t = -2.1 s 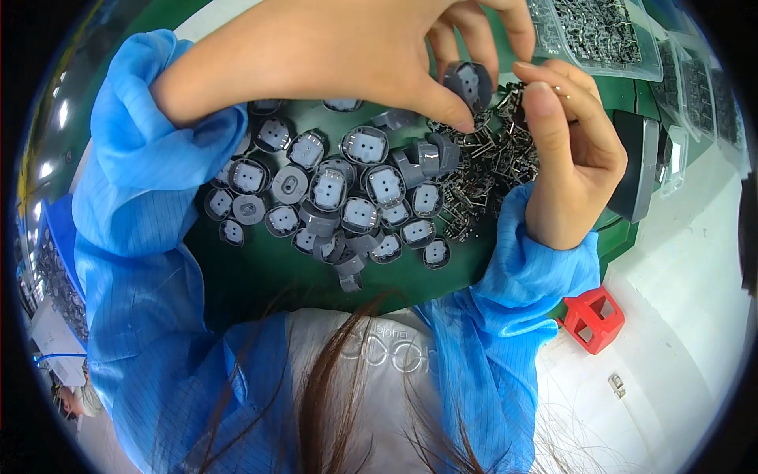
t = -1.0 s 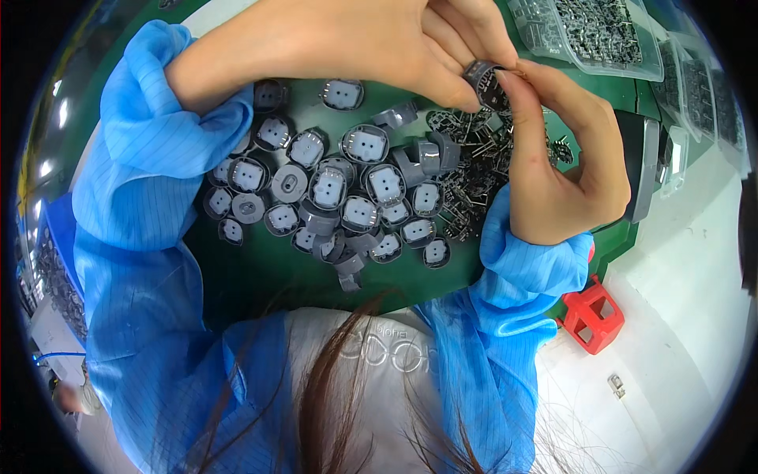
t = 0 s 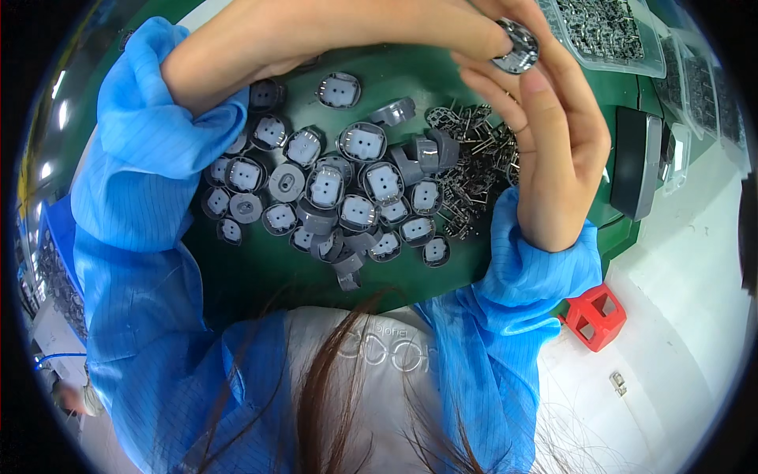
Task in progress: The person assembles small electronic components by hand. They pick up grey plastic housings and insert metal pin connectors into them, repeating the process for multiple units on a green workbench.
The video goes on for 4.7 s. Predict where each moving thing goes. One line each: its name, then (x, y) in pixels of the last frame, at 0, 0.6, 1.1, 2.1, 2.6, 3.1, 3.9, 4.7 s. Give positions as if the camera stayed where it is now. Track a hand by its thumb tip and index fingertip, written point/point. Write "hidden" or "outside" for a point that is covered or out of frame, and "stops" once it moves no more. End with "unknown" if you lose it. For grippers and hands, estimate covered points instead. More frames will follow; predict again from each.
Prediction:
grey plastic housing: (515, 46) (490, 45) hidden hidden hidden hidden hidden hidden
metal pin connector: (518, 50) (499, 57) hidden hidden hidden hidden hidden hidden
grey plastic housing: (362, 142) (362, 142) (362, 142) (453, 56) (472, 72) (465, 76) hidden hidden
metal pin connector: hidden hidden hidden (524, 69) (489, 79) (473, 79) hidden hidden
grey plastic housing: (393, 113) (393, 113) (393, 113) (393, 113) (393, 113) (393, 113) (393, 113) (407, 73)
left hand: (495, 54)/(525, 34) (462, 49)/(486, 36) outside (440, 98)/(470, 60) (465, 112)/(476, 65) (462, 110)/(472, 70) outside (409, 91)/(444, 55)
right hand: (502, 72)/(507, 18) (509, 67)/(509, 30) (496, 77)/(512, 70) (513, 70)/(525, 41) (492, 77)/(500, 51) (494, 70)/(502, 54) (509, 62)/(529, 47) (492, 70)/(495, 35)

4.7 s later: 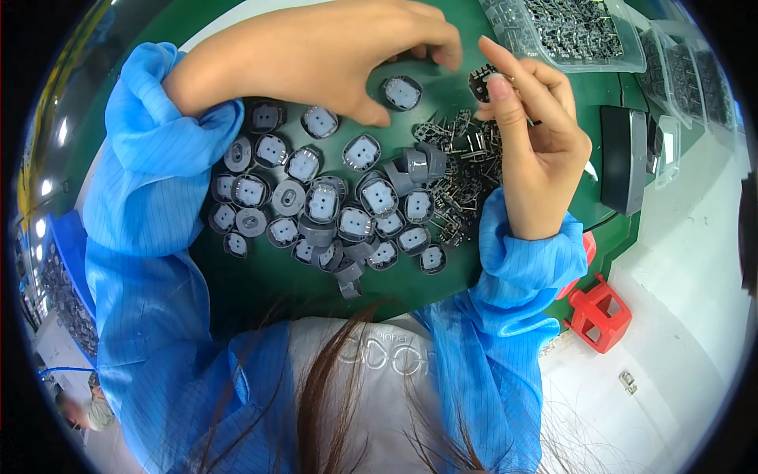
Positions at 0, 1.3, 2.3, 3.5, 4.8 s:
grey plastic housing: (402, 92) (457, 74) hidden hidden hidden
metal pin connector: (484, 83) (464, 86) hidden hidden hidden
grey plastic housing: hidden hidden hidden (445, 111) (449, 90)
metal pin connector: hidden hidden hidden (481, 96) (460, 94)
left hand: (405, 109)/(436, 74) (451, 97)/(463, 65) (410, 172)/(400, 131) (390, 122)/(399, 98) (442, 127)/(457, 84)
right hand: (479, 87)/(481, 54) (455, 90)/(474, 37) (452, 125)/(453, 102) (475, 102)/(476, 72) (472, 83)/(480, 68)

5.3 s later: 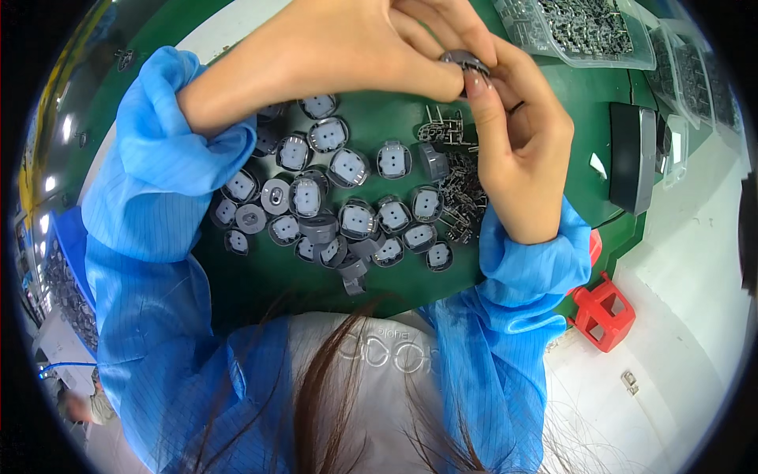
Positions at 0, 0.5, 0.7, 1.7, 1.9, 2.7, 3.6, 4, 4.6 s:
grey plastic housing: (300, 61) (300, 61) (300, 61) (414, 62) (416, 69) (413, 56) hidden hidden hidden
metal pin connector: hidden hidden hidden (457, 74) (437, 78) (431, 72) hidden hidden hidden
grey plastic housing: (320, 104) (320, 104) (320, 104) (320, 104) (320, 104) (320, 104) (320, 104) (389, 69) (423, 67)
metal pin connector: hidden hidden hidden hidden hidden hidden (461, 65) (426, 83) (432, 70)
left hand: (449, 93)/(475, 66) outside outside (411, 106)/(437, 52) (414, 111)/(430, 58) (405, 100)/(428, 46) outside (358, 102)/(391, 69) (415, 107)/(430, 56)
right hand: (468, 70)/(468, 30) (425, 119)/(454, 99) (422, 126)/(444, 105) (461, 70)/(467, 46) (451, 68)/(458, 45) (422, 77)/(432, 23) (458, 67)/(442, 40) (435, 83)/(440, 53) (440, 66)/(445, 45)

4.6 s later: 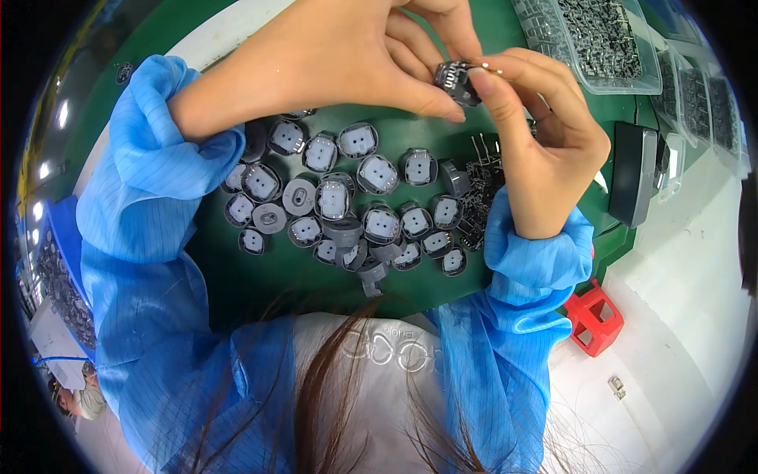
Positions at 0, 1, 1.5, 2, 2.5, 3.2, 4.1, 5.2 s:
grey plastic housing: (455, 178) (455, 178) (455, 178) (448, 156) (441, 134) (442, 82) (458, 92) (458, 76)
metal pin connector: hidden hidden hidden (483, 164) (472, 150) (478, 106) (466, 96) (463, 90)
left hand: (446, 119)/(463, 70) (427, 84)/(454, 59) outside (431, 152)/(453, 120) (419, 141)/(433, 118) (441, 104)/(439, 47) (446, 120)/(466, 83) (434, 104)/(468, 68)
right hand: (470, 81)/(478, 61) (464, 67)/(473, 26) (485, 88)/(488, 48) (486, 166)/(491, 135) (472, 157)/(472, 134) (477, 107)/(487, 82) (479, 90)/(489, 75) (449, 80)/(466, 26)

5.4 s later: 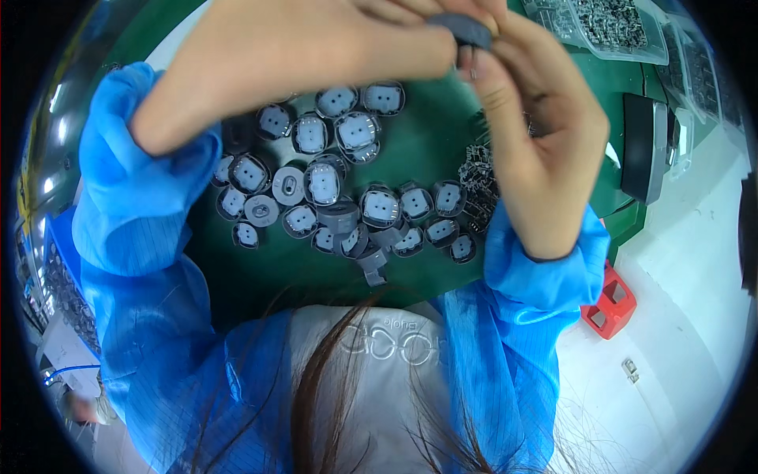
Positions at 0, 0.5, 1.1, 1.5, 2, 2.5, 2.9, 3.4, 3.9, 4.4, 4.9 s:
grey plastic housing: (383, 97) (383, 97) (402, 81) (433, 52) (431, 48) outside hidden hidden hidden hidden hidden
metal pin connector: hidden hidden (450, 55) (440, 54) (433, 53) (460, 4) hidden hidden hidden hidden hidden
grey plastic housing: (336, 101) (336, 101) (336, 101) (336, 101) (336, 101) (336, 101) (336, 101) (344, 74) (412, 50) (437, 46) (449, 40)
metal pin connector: hidden hidden hidden hidden hidden hidden (470, 28) (504, 38) (458, 59) (447, 50) (450, 47)
grey plastic housing: (310, 134) (310, 134) (310, 134) (310, 134) (310, 134) (310, 134) (310, 134) (319, 125) (342, 124) stops
left hand: (402, 23)/outside outside (377, 88)/(389, 52) (407, 86)/(415, 50) (414, 71)/(429, 43) outside outside (316, 125)/(375, 79) (376, 80)/(397, 35) (405, 82)/(433, 42) (416, 66)/(432, 35)
right hand: (466, 54)/(468, 8) (548, 93)/(554, 93) (463, 40)/(469, 19) (449, 47)/(455, 25) (444, 43)/(449, 3) (496, 20)/outside (473, 35)/(481, 21) (492, 34)/(487, 7) (456, 51)/(448, 10) (462, 41)/(467, 24) (453, 23)/outside

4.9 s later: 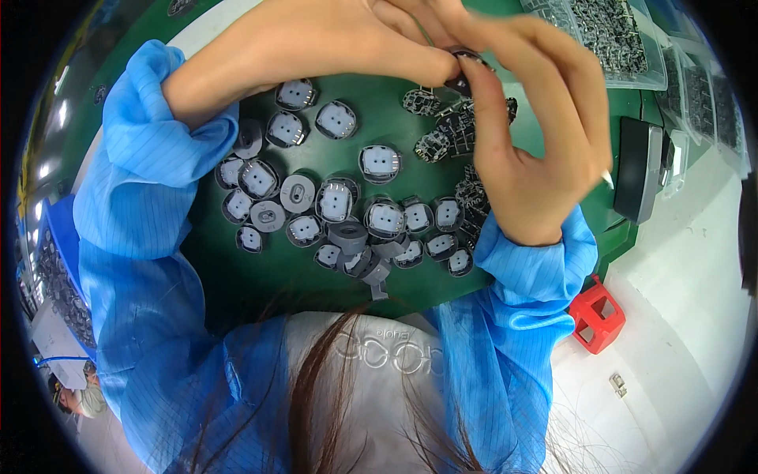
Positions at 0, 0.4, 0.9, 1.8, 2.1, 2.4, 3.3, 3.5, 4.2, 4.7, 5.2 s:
grey plastic housing: (467, 66) (452, 52) hidden hidden hidden hidden hidden hidden hidden hidden hidden
grey plastic housing: (295, 94) (295, 94) (295, 94) (295, 94) (363, 56) (376, 59) (454, 67) (458, 64) (454, 71) (452, 46) hidden
metal pin connector: hidden hidden (467, 67) (481, 78) (469, 86) (466, 87) (464, 73) (469, 71) (464, 76) (456, 57) hidden
left hand: (436, 89)/(452, 60) (446, 77)/(459, 45) outside (302, 72)/(373, 65) (334, 93)/(370, 60) (370, 85)/(387, 37) (442, 112)/(453, 64) (433, 108)/(454, 58) (435, 105)/(452, 64) (432, 93)/(443, 53) outside
right hand: (473, 52)/(486, 14) (465, 63)/(467, 25) (466, 65)/(477, 45) (471, 81)/(475, 51) (471, 80)/(472, 51) (460, 82)/(466, 55) (486, 67)/(495, 47) (485, 69)/(496, 47) (484, 70)/(492, 52) (458, 63)/(462, 17) (445, 44)/(449, 12)

